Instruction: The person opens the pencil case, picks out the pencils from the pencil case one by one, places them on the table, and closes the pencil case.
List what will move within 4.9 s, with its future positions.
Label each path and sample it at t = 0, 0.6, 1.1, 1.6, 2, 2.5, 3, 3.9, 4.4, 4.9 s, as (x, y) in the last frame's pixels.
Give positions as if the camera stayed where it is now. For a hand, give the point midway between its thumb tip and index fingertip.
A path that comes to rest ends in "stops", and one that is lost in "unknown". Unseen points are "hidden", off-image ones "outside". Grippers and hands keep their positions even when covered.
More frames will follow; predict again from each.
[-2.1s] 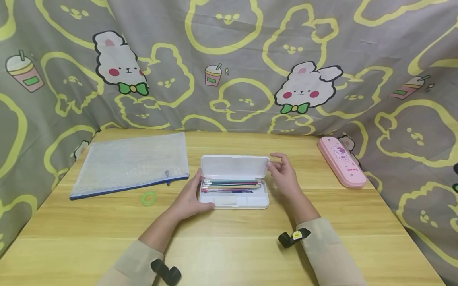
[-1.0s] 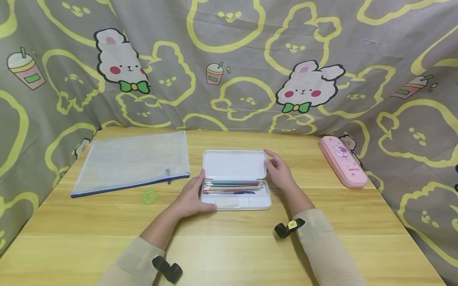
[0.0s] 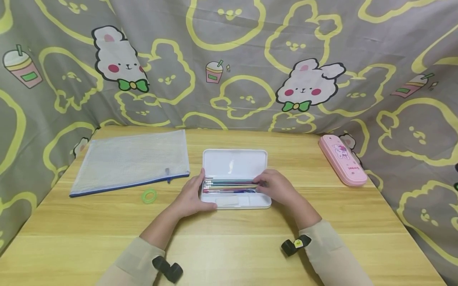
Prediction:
yellow pencil: (233, 187) (233, 186) (238, 183) (282, 179) (306, 179) (307, 181) stops
right hand: (256, 187) (255, 187) (265, 185) (305, 184) (331, 186) (330, 188) (330, 187) (266, 185) (255, 186) (254, 187)

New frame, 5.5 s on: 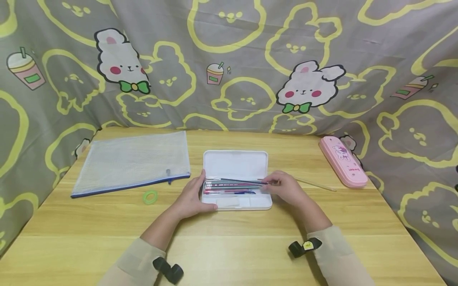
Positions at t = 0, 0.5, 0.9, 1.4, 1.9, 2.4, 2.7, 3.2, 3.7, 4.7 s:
dark blue pencil: (242, 181) (277, 182) (306, 184) (309, 187) (309, 187) (309, 187) (309, 187) (315, 192) stops
right hand: (263, 187) (297, 188) (324, 192) (328, 194) (327, 194) (327, 194) (325, 191) (290, 186) (258, 189) (255, 187)

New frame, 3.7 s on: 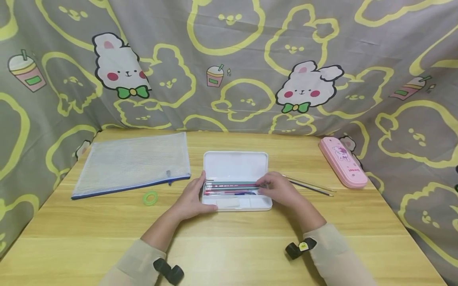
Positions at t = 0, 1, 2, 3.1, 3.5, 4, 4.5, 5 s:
green pencil: hidden (233, 185) (261, 184) (308, 190) (309, 191) (309, 191) (306, 193) (306, 193)
right hand: (258, 189) (255, 188) (284, 187) (328, 198) (329, 200) (327, 195) (296, 187) (262, 187)

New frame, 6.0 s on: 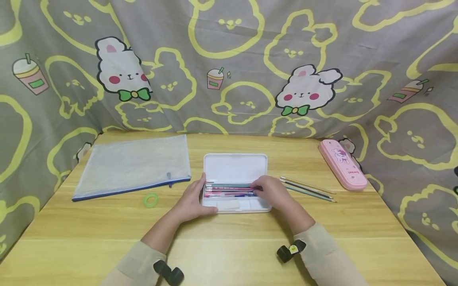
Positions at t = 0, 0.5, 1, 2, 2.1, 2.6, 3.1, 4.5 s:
pink pencil: (233, 188) (234, 189) (252, 185) (306, 192) (307, 194) (307, 195) (307, 196) (313, 199)
right hand: (252, 191) (254, 191) (270, 190) (325, 203) (325, 204) (326, 206) (326, 206) (268, 189)

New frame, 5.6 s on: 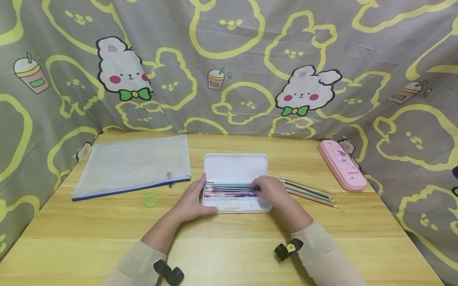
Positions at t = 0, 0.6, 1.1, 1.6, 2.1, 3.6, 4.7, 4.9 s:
blue pencil: (233, 188) (233, 188) (234, 186) (240, 184) (275, 186) (309, 201) (313, 203) (313, 203)
right hand: (254, 192) (253, 193) (254, 191) (263, 189) (295, 192) (327, 210) (275, 189) (262, 190)

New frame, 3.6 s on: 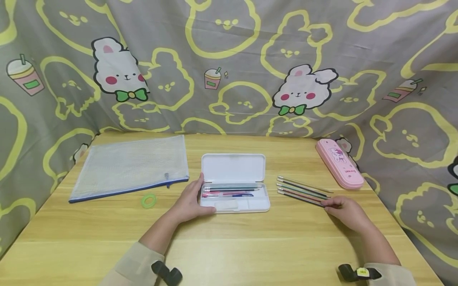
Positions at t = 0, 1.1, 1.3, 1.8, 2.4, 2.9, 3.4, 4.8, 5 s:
black pencil: hidden hidden hidden (231, 189) (230, 189) (231, 188) (255, 181) (304, 201) (304, 202)
right hand: (325, 209) (272, 188) (259, 189) (251, 191) (251, 192) (254, 189) (274, 186) (327, 212) (327, 213)

